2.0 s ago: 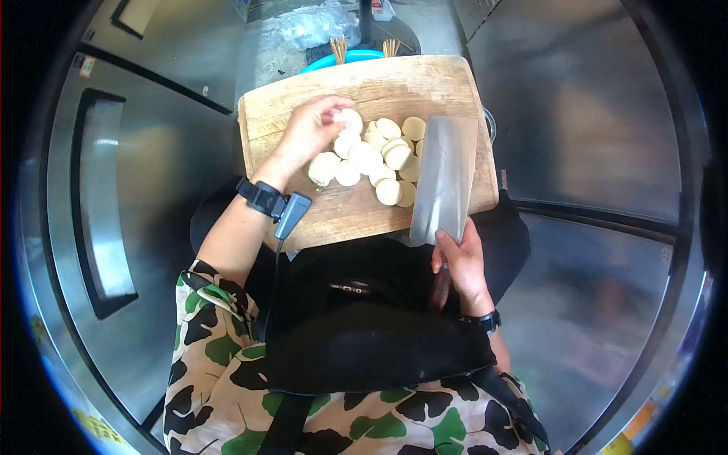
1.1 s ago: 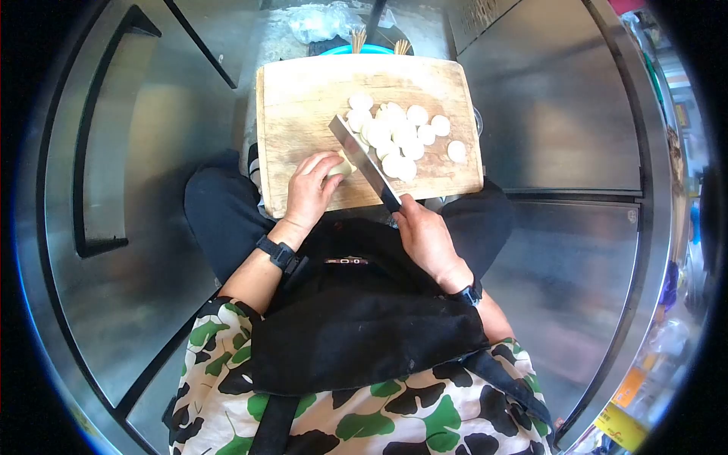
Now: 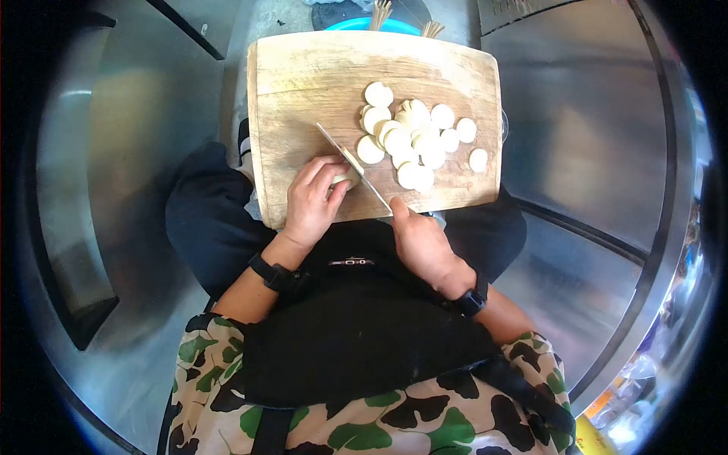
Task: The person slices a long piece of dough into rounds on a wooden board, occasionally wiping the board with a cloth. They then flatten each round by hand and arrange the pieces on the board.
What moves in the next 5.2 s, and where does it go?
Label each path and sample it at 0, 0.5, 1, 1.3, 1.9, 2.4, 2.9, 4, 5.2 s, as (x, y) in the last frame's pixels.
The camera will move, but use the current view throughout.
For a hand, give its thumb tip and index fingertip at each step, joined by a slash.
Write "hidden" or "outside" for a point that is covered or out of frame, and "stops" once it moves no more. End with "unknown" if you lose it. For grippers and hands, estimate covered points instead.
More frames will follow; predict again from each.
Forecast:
steel cleaver with wooden handle: (357, 173) (380, 145) (371, 191) (365, 187) (347, 158) (362, 185) (354, 186) (356, 192) (333, 158)
pale dough log: (344, 177) (347, 182) (346, 185) (343, 185) (340, 176) (342, 182) (337, 184) (333, 182) (327, 176)
left hand: (346, 184)/(344, 170) (346, 193)/(344, 175) (344, 197)/(345, 180) (343, 195)/(342, 180) (341, 187)/(337, 174) (339, 195)/(338, 182) (338, 194)/(334, 182) (332, 193)/(326, 183) (326, 182)/(318, 173)
right hand: (401, 228)/(396, 211) (403, 198)/(408, 175) (406, 245)/(412, 233) (402, 244)/(405, 233) (380, 210)/(382, 193) (399, 242)/(402, 225) (394, 239)/(395, 226) (389, 248)/(394, 229) (367, 206)/(368, 185)

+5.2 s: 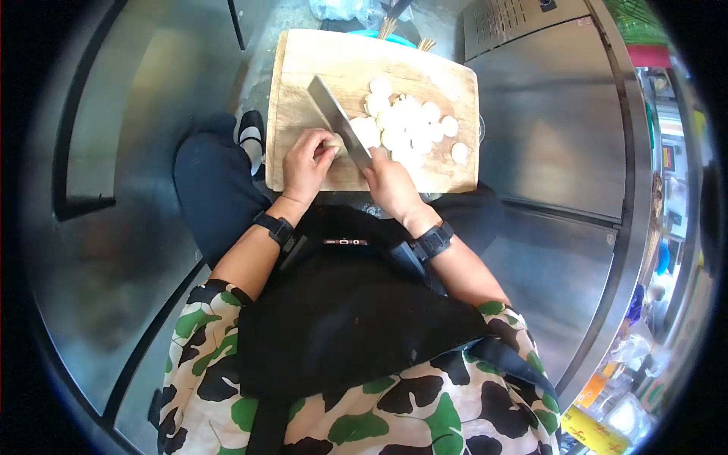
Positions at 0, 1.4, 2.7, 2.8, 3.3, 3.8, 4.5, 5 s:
steel cleaver with wooden handle: (342, 129) (329, 124) (349, 151) (348, 151) (355, 140) (350, 149) (335, 142) (346, 123)
right hand: (368, 173)/(370, 155) (360, 171)/(359, 153) (384, 199)/(387, 188) (384, 198)/(387, 187) (387, 191)/(391, 180) (383, 200)/(386, 188) (369, 189)/(369, 171) (364, 168)/(368, 153)

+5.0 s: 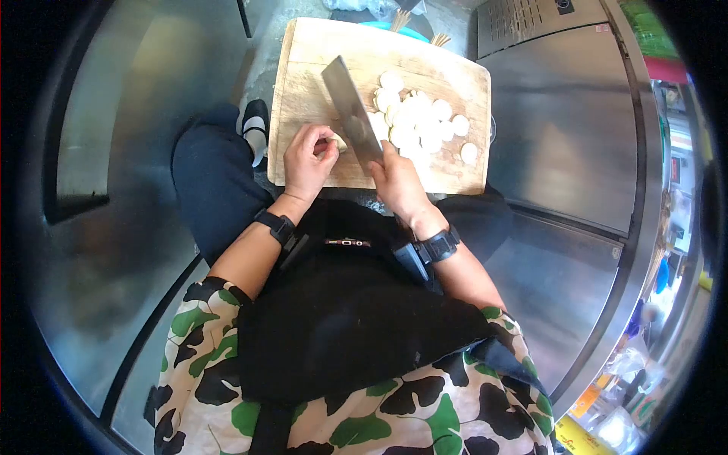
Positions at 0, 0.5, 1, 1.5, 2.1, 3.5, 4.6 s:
steel cleaver with wooden handle: (354, 118) (353, 146) (348, 143) (332, 129) (474, 158) (484, 127) (489, 130)
pale dough log: (338, 143) (337, 145) (334, 146) (331, 146) (336, 147) (338, 120) (341, 122)
left hand: (333, 142)/(330, 134) (332, 140)/(328, 135) (331, 143)/(328, 139) (329, 142)/(327, 134) (335, 152)/(339, 143) (338, 120)/(346, 114) (342, 124)/(344, 114)
right hand: (371, 166)/(376, 151) (387, 198)/(388, 182) (387, 191)/(385, 175) (364, 178)/(367, 165) (469, 173)/(468, 160) (477, 163)/(484, 151) (455, 127)/(459, 127)

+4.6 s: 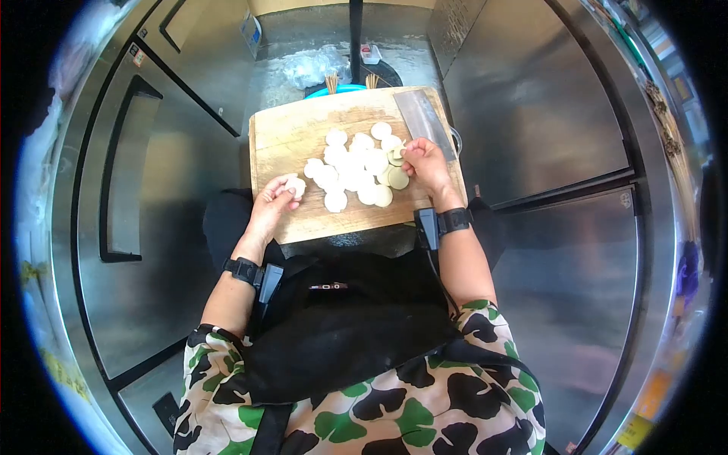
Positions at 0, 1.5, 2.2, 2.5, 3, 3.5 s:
pale round dough slice: hidden (354, 194) (341, 223) (343, 210) (337, 206) (336, 214)
left hand: (294, 188)/(298, 179) (332, 190)/(344, 195) (337, 208)/(349, 199) (335, 207)/(341, 202) (331, 205)/(336, 199) (333, 210)/(335, 206)
right hand: (400, 153)/(403, 152) (360, 191)/(358, 188) (342, 215)/(339, 208) (347, 208)/(343, 203) (345, 200)/(344, 197) (355, 188)/(355, 184)

